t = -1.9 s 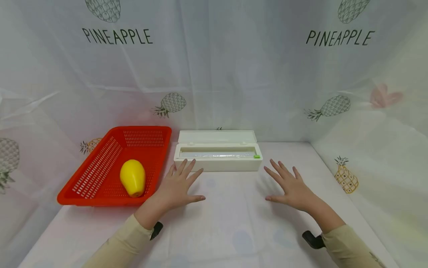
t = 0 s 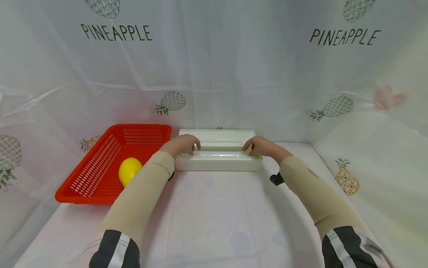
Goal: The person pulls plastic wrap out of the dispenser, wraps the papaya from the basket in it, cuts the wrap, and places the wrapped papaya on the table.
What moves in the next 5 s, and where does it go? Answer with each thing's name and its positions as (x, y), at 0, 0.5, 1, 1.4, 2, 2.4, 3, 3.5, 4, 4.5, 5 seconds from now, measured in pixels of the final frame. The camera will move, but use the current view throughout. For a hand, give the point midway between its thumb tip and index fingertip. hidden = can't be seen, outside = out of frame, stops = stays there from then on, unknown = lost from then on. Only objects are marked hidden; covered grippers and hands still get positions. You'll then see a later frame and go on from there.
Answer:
clear plastic wrap sheet: (219, 155) (219, 155) (219, 155) (220, 155) (221, 154) (220, 153) (215, 152) (206, 152) stops
left hand: (195, 153) (195, 156) (193, 154) (190, 151) (191, 150) (190, 147) (193, 146) stops
right hand: (248, 155) (247, 155) (248, 153) (248, 153) (250, 153) (248, 154) (238, 153) (215, 154) (213, 155) (213, 149) (218, 155)

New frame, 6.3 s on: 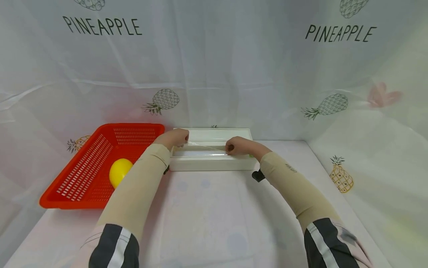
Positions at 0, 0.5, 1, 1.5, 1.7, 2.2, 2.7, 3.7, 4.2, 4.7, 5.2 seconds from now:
clear plastic wrap sheet: (206, 151) (210, 151) (210, 150) (212, 149) (212, 148) (213, 146) (213, 142) (213, 137) (213, 133) (214, 127) (213, 123)
left hand: (185, 144) (185, 143) (186, 142) (184, 147) (182, 148) (182, 144) (180, 139) (178, 127) (177, 122) (178, 118) (175, 108)
right hand: (229, 155) (235, 150) (235, 146) (243, 152) (243, 151) (247, 146) (248, 136) (250, 123) (251, 123) (252, 114) (254, 103)

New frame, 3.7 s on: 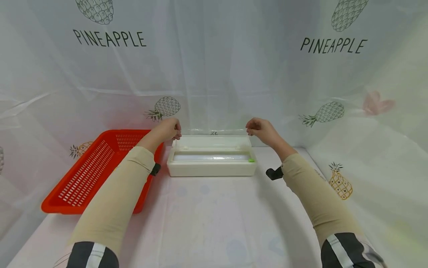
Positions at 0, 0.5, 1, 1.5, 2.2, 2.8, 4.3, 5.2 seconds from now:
clear plastic wrap sheet: (213, 142) (213, 139) (213, 133) (213, 129) (214, 123) (214, 118) (213, 176) (214, 224)
left hand: (180, 133) (178, 127) (179, 124) (177, 115) (173, 101) (169, 87) (154, 193) (163, 264)
right hand: (249, 129) (250, 129) (250, 120) (252, 110) (255, 96) (258, 85) (287, 187) (268, 262)

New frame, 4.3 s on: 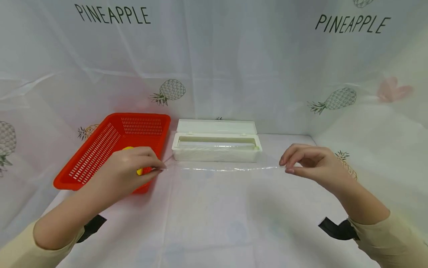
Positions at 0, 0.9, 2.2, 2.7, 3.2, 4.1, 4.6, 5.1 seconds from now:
yellow papaya: (134, 161) (134, 161) (134, 161) (128, 176) (141, 166) (170, 144) (211, 151) (223, 153)
clear plastic wrap sheet: (219, 162) (218, 207) stops
left hand: (161, 176) (169, 241) (137, 164) (130, 168) unknown
right hand: (292, 174) (270, 243) (228, 179) (217, 177) (215, 179) (213, 159) (221, 154) (240, 151)

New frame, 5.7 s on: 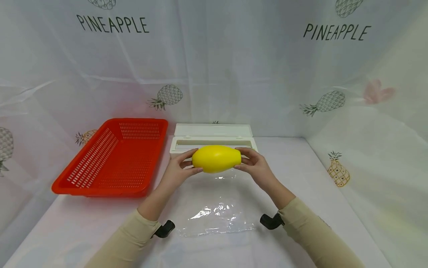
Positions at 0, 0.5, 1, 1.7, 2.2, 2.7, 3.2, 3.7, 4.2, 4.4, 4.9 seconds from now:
yellow papaya: (216, 159) (213, 173) (213, 179) (212, 178) (212, 171) stops
clear plastic wrap sheet: (215, 201) (215, 201) (215, 201) (215, 201) (215, 201) (215, 201) (214, 199) (214, 200) (215, 198) (215, 197) (215, 189)
left hand: (200, 159) (200, 175) (199, 181) (199, 180) (194, 186) (189, 224) (178, 237) (174, 235) (174, 233) (175, 229) (173, 207)
right hand: (236, 159) (230, 175) (228, 182) (228, 181) (237, 181) (249, 213) (256, 231) (259, 229) (260, 227) (261, 222) (264, 203)

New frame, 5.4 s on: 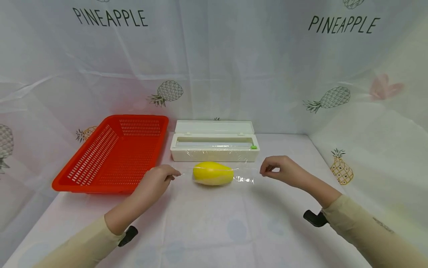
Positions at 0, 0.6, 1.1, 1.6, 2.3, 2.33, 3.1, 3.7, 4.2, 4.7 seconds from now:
clear plastic wrap sheet: (218, 174) (217, 168) (217, 165) (217, 166) (218, 167) (218, 167) (219, 169) (219, 169) (220, 170) (215, 167)
left hand: (176, 180) (182, 161) (186, 156) (187, 155) (187, 161) (187, 161) (190, 171) stops
right hand: (266, 178) (260, 161) (253, 156) (249, 157) (248, 165) (248, 165) (246, 177) (247, 182) (244, 173) (219, 172)

